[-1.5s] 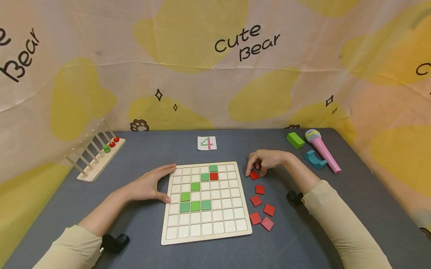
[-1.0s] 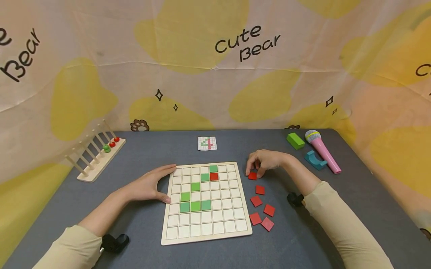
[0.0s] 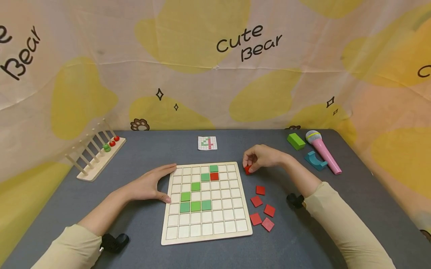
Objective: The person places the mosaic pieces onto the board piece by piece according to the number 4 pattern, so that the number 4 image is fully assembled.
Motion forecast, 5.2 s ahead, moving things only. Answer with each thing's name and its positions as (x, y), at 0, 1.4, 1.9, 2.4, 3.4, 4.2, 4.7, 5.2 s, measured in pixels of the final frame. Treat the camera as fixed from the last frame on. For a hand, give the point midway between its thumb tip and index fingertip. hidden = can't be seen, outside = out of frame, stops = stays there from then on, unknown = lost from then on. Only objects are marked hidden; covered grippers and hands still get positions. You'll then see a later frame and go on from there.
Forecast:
red square mosaic tile: (247, 170) (215, 182) stops
right hand: (246, 170) (213, 179) (213, 182) (213, 183) (241, 177) (258, 188) stops

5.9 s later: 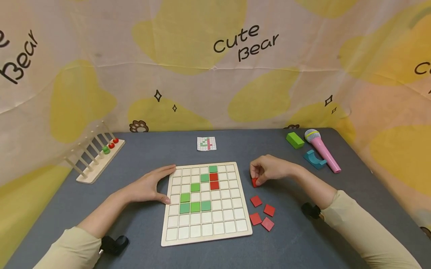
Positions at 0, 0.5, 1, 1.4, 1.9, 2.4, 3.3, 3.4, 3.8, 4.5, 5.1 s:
red square mosaic tile: (255, 182) (247, 179) (233, 183) (221, 188) (216, 192) stops
right hand: (253, 182) (243, 180) (229, 183) (218, 187) (214, 191) (214, 193) (228, 183) (233, 181) (244, 186) (251, 201) (252, 201)

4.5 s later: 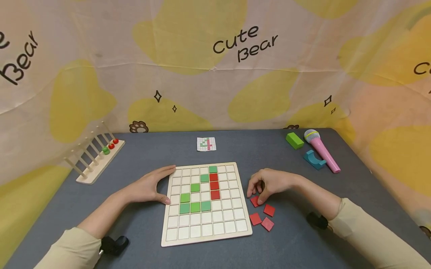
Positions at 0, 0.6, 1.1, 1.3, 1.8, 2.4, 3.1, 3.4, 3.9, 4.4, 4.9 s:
red square mosaic tile: (255, 202) (255, 199) (251, 192) (246, 189) (229, 194) (217, 202) stops
right hand: (251, 201) (252, 201) (245, 190) (241, 188) (226, 192) (215, 199) (214, 203) (215, 203) (222, 198) (242, 196) (251, 212)

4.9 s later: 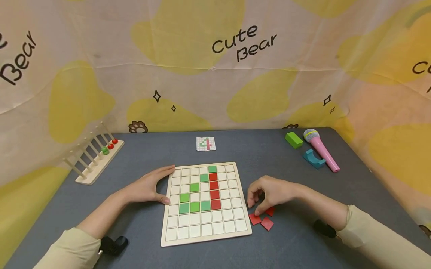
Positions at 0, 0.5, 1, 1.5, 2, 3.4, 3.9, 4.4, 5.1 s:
red square mosaic tile: (255, 219) (255, 219) (254, 218) (253, 210) (248, 197) (217, 214) stops
right hand: (251, 212) (251, 219) (251, 219) (250, 211) (244, 198) (215, 213) (216, 215) (223, 205) (256, 197)

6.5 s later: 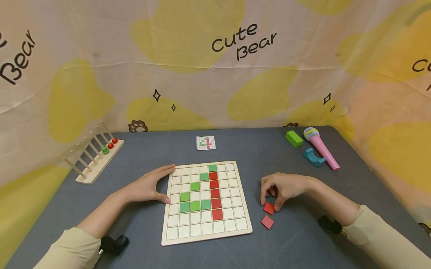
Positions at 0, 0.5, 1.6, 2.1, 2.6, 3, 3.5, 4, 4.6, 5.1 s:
red square mosaic tile: (269, 208) (269, 207) (255, 198) (241, 206) (228, 212) (221, 219) (219, 224) stops
right hand: (267, 208) (267, 208) (250, 197) (236, 204) (225, 209) (219, 216) (218, 222) stops

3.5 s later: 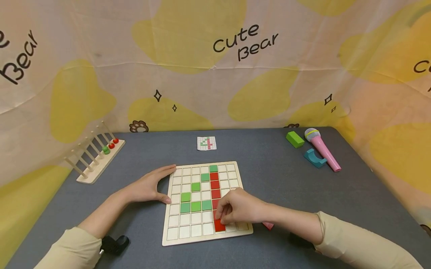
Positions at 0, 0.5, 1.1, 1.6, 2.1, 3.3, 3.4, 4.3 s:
right hand: (219, 223) (219, 226) (218, 224) (218, 223) (233, 202) (265, 224) (265, 224) (263, 217)

